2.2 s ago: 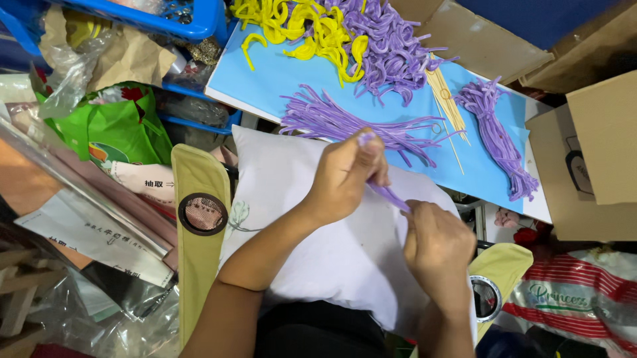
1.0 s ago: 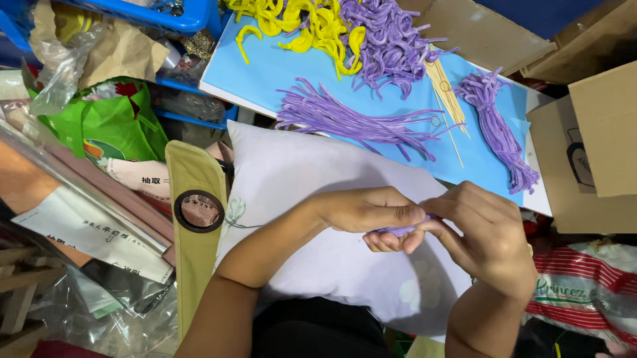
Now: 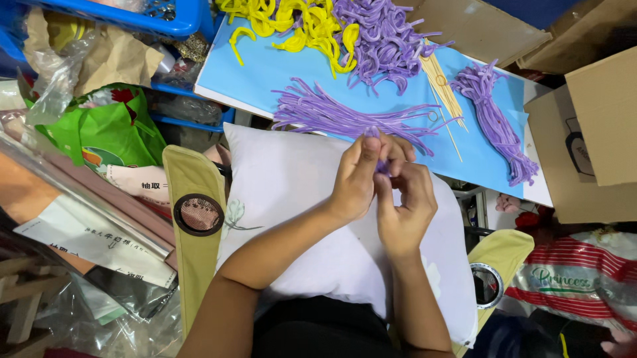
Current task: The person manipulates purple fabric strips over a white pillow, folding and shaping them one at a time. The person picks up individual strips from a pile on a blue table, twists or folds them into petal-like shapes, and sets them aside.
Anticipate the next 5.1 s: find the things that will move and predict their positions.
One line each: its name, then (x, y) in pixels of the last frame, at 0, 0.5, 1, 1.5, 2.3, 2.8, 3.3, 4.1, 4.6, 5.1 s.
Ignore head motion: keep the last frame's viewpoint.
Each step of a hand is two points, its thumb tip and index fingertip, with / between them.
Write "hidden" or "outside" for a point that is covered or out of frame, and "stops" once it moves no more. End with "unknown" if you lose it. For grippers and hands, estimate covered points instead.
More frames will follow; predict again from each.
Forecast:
folded purple pipe-cleaner petal: (380, 164) (377, 169) (381, 173) (386, 177) (430, 157) (439, 155) (429, 153) (415, 156) (414, 186) (401, 199)
purple pipe cleaner: hidden hidden hidden hidden hidden hidden (361, 96) (397, 162) (391, 171) (379, 154)
left hand: (369, 137)/(386, 162) (372, 127)/(379, 139) (361, 124)/(365, 140) (379, 135)/(395, 149) (402, 147)/(406, 122) (347, 95)/(349, 97) (346, 99)/(346, 99) (411, 168)/(414, 169) (402, 175)/(410, 178) (385, 150)/(400, 170)
right hand: (383, 172)/(395, 167) (382, 173)/(384, 182) (375, 181)/(378, 192) (391, 178)/(392, 183) (442, 170)/(437, 176) (444, 172)/(441, 173) (433, 171)/(429, 172) (422, 168)/(422, 172) (416, 189)/(417, 172) (431, 199)/(416, 176)

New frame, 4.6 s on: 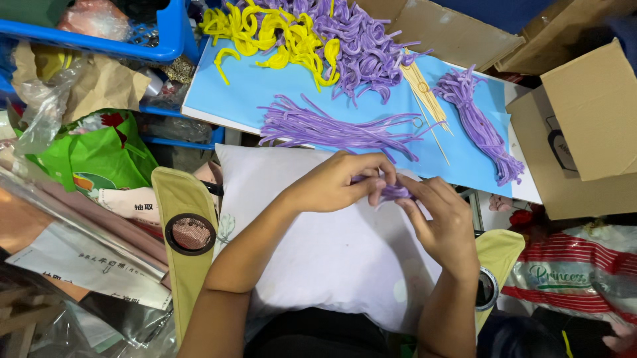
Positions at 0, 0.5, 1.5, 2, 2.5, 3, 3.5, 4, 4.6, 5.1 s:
folded purple pipe-cleaner petal: (395, 193) (384, 207) (357, 224) (378, 238) (376, 238) (347, 205) (372, 207) (354, 224) (347, 214) (334, 226)
purple pipe cleaner: (371, 179) (358, 164) (415, 236) (396, 203) (388, 216) (355, 166) (341, 175) (332, 190) (328, 196) (311, 201)
left hand: (382, 182)/(390, 185) (362, 160)/(379, 178) (366, 153)/(400, 161) (403, 189)/(434, 177) (398, 188)/(433, 193) (296, 139)/(329, 157) (283, 130)/(315, 148) (300, 129)/(321, 152) (275, 131)/(294, 157) (260, 134)/(278, 162)
right hand: (397, 196)/(397, 179) (412, 204)/(397, 183) (484, 198)/(455, 203) (410, 195)/(388, 212) (399, 196)/(383, 214) (394, 194)/(377, 170) (373, 201)/(362, 208) (353, 218)/(341, 218) (351, 215)/(349, 236) (337, 234)/(334, 252)

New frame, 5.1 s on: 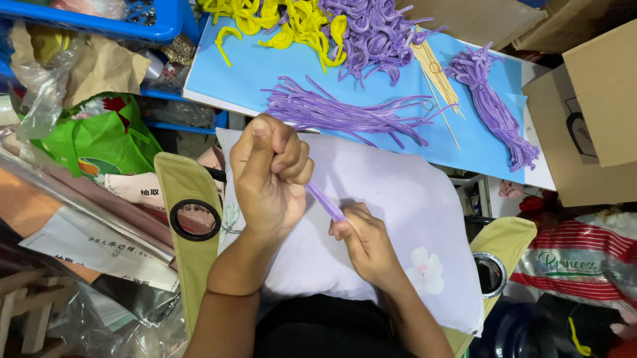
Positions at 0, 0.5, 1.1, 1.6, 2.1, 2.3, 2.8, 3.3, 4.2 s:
folded purple pipe-cleaner petal: (337, 216) (327, 218) (303, 172) (320, 197) (312, 212) (320, 214) (342, 209) (338, 203) (411, 182)
purple pipe cleaner: (314, 190) (284, 179) (252, 136) (286, 163) (282, 166) (289, 165) (309, 159) (316, 144) (452, 113)
left hand: (258, 120)/(277, 149) (200, 105)/(224, 130) (170, 77)/(185, 95) (223, 87)/(238, 110) (235, 86)/(246, 110) (244, 85)/(255, 108) (260, 83)/(277, 105) (290, 61)/(300, 85) (420, 184)/(423, 196)
right hand: (340, 223)/(337, 242) (333, 228)/(336, 249) (331, 222)/(334, 246) (315, 217)/(326, 166) (315, 224)/(315, 241) (322, 228)/(324, 250) (344, 222)/(348, 245) (343, 219)/(346, 238) (385, 200)/(372, 206)

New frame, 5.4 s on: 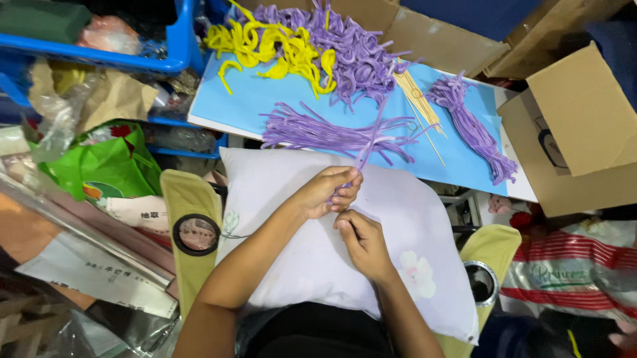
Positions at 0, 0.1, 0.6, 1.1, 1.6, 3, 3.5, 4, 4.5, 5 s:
folded purple pipe-cleaner petal: (346, 185) (351, 189) (354, 194) (349, 194) (343, 195) (338, 198) (358, 204) (367, 227) (385, 211) (380, 199)
purple pipe cleaner: (372, 137) (370, 145) (380, 146) (380, 144) (375, 146) (358, 144) (387, 174) (460, 184) (409, 261) (417, 235)
left hand: (358, 169)/(358, 182) (360, 175)/(359, 189) (366, 182)/(356, 198) (360, 185)/(353, 201) (353, 182)/(350, 200) (354, 173)/(351, 187) (367, 197)/(353, 219) (388, 220)/(370, 239) (369, 202)/(375, 206) (375, 201)/(368, 214)
right hand: (341, 217)/(334, 227) (341, 216)/(334, 225) (336, 228)/(332, 234) (335, 238)/(334, 244) (340, 243)/(326, 248) (328, 236)/(322, 237) (395, 204)/(394, 202) (398, 211)/(392, 210) (391, 217)/(400, 234) (384, 198)/(395, 202)

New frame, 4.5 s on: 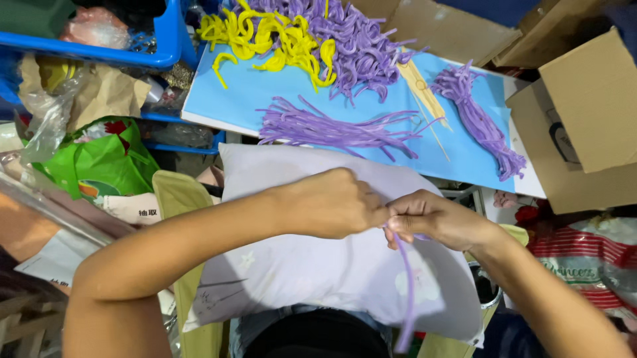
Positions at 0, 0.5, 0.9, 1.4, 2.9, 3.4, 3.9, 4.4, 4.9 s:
folded purple pipe-cleaner petal: (383, 219) (379, 205) (377, 211) (374, 220) (386, 192) (376, 194) (383, 202) (379, 222) (386, 216)
purple pipe cleaner: (408, 273) (417, 245) (429, 245) (460, 205) (427, 132) (405, 116) (404, 120) (333, 147) hidden
left hand: (366, 210)/(372, 214) (373, 208)/(365, 221) (367, 197)/(371, 192) (371, 221)/(368, 242) (398, 199)/(400, 208) (385, 197)/(388, 208) (362, 186)/(373, 181) (360, 207)/(368, 205) (374, 208)/(388, 192)
right hand: (389, 225)/(399, 244) (382, 204)/(394, 208) (388, 196)/(388, 211) (390, 221)/(387, 212) (383, 217)/(363, 222) (362, 212)/(343, 211) (379, 222)/(362, 240) (382, 233)/(380, 240) (381, 234)/(371, 248)

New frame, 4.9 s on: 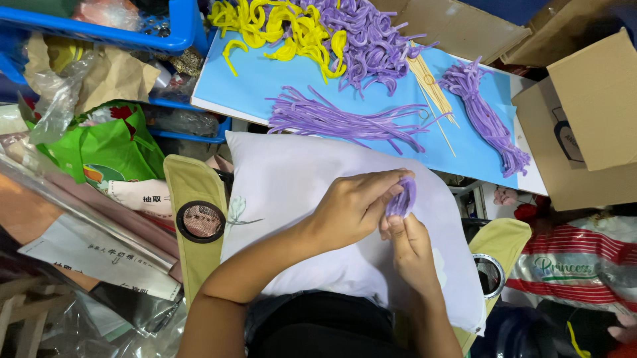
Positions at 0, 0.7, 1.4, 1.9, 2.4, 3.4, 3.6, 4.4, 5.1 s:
folded purple pipe-cleaner petal: (402, 198) (409, 182) (359, 171) (363, 174) (384, 189) (386, 191) (393, 206) (420, 200) (384, 167)
purple pipe cleaner: hidden hidden hidden hidden hidden (405, 193) (409, 196) (430, 210) (393, 180)
left hand: (392, 189)/(407, 174) (401, 185)/(410, 192) (389, 172)/(417, 150) (393, 181)/(418, 156) (393, 197)/(389, 207) (371, 190)/(364, 205) (371, 208)/(364, 220) (409, 192)/(414, 200) (379, 167)/(381, 175)
right hand: (395, 216)/(384, 231) (395, 199)/(382, 179) (381, 195)/(383, 185) (398, 192)/(393, 186) (407, 191)/(411, 198) (423, 191)/(418, 191) (416, 200)/(406, 196) (412, 192)/(410, 196) (384, 200)/(412, 178)

